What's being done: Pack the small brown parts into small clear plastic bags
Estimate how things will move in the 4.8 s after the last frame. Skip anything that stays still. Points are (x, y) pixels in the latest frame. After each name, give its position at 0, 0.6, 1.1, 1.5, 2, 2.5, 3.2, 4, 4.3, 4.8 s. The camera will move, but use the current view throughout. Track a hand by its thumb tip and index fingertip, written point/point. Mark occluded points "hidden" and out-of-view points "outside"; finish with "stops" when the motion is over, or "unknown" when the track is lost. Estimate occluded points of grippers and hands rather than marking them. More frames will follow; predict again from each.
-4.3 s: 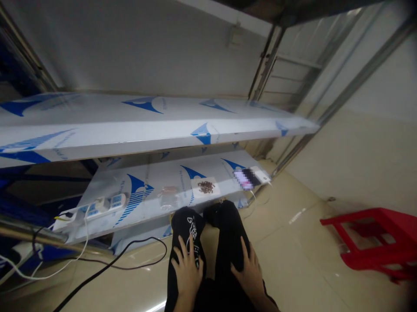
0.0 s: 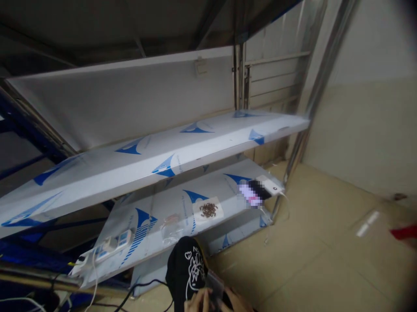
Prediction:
small clear plastic zip bag: hidden (228, 301) (209, 311) (202, 295) (214, 266) (215, 249) (206, 239) (214, 238) (213, 238) (203, 233)

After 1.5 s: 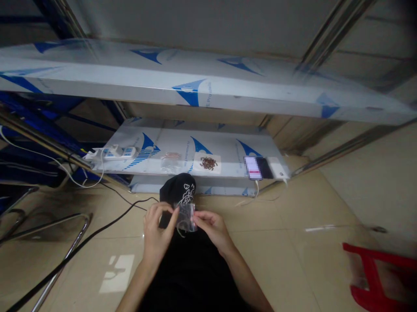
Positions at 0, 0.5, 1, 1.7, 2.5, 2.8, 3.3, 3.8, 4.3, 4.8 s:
small clear plastic zip bag: (186, 218) (202, 204) (207, 194) (203, 183) (210, 186) (208, 185) (200, 177) (195, 170) stops
left hand: (178, 211)/(173, 210) (204, 190)/(201, 201) (207, 187)/(205, 196) (203, 183)/(202, 187) (208, 189)/(207, 194) (207, 188)/(207, 191) (200, 181)/(203, 167) (197, 170)/(197, 164) stops
right hand: (194, 218)/(191, 215) (202, 198)/(198, 201) (207, 191)/(206, 196) (206, 182)/(204, 182) (214, 187)/(213, 186) (215, 189)/(208, 189) (199, 180)/(198, 178) (213, 167)/(215, 166) (213, 166)/(215, 167) (203, 167)/(204, 167)

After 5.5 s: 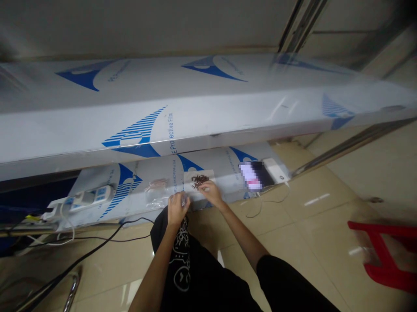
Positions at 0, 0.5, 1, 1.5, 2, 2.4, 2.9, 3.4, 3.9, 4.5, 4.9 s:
right hand: (200, 189)/(199, 188) (212, 183)/(212, 181) (198, 196)/(199, 194) (188, 203)/(187, 201) (209, 186)/(209, 184) (208, 182)/(209, 182) (194, 193)/(195, 192) (186, 203)/(186, 202) (186, 202)/(185, 202) (207, 188)/(208, 185) (206, 184)/(207, 185)

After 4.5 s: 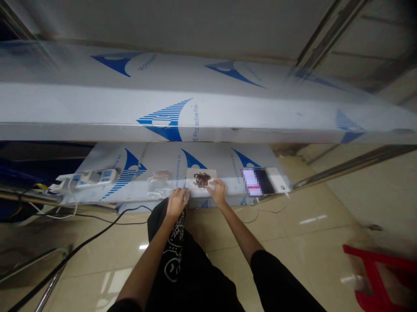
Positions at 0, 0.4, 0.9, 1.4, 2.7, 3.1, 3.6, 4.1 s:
small clear plastic zip bag: (186, 197) (186, 196) (188, 199) (188, 198) (185, 195) (187, 196) (186, 197) (168, 191)
left hand: (188, 193)/(188, 190) (187, 194)/(187, 191) (189, 197)/(189, 193) (189, 196)/(191, 193) (188, 193)/(188, 190) (188, 193)/(188, 192) (186, 196)/(190, 193) (173, 192)/(171, 187)
right hand: (208, 186)/(210, 184) (207, 182)/(208, 183) (211, 184)/(211, 184) (191, 194)/(192, 193) (210, 182)/(209, 179) (204, 183)/(205, 182) (187, 196)/(186, 196) (207, 209)/(205, 207)

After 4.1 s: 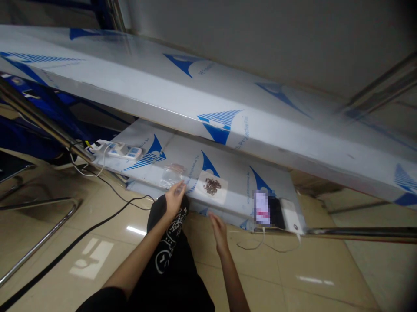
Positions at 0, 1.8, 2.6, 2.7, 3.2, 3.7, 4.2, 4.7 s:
small clear plastic zip bag: (182, 185) (187, 239) (204, 246) (207, 249) (210, 248) (217, 242) (211, 239) (208, 232)
left hand: (186, 187)/(185, 182) (191, 222)/(197, 217) (202, 238)/(199, 234) (203, 239)/(201, 237) (202, 241)/(203, 241) (207, 239)/(207, 235) (206, 236)/(206, 232) (202, 229)/(202, 227)

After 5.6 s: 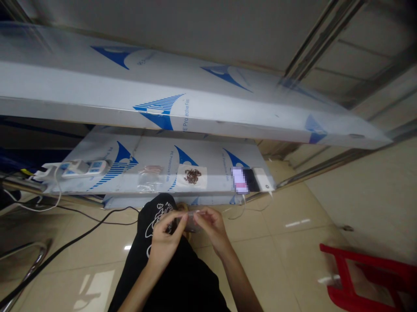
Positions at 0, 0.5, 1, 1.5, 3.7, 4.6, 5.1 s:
small clear plastic zip bag: (191, 222) (178, 220) (162, 226) (160, 225) (167, 174) stops
small clear plastic zip bag: hidden hidden hidden hidden (172, 213) (176, 237) (175, 238)
left hand: (186, 219)/(187, 217) (172, 215)/(175, 216) (152, 221)/(156, 227) (150, 220)/(155, 220) (170, 214)/(173, 213) (169, 224)/(160, 213) (175, 226)/(174, 235)
right hand: (196, 216)/(196, 217) (181, 215)/(184, 219) (166, 214)/(163, 220) (155, 220)/(156, 220) (175, 222)/(174, 209) (185, 227)/(181, 231) (173, 231)/(173, 233)

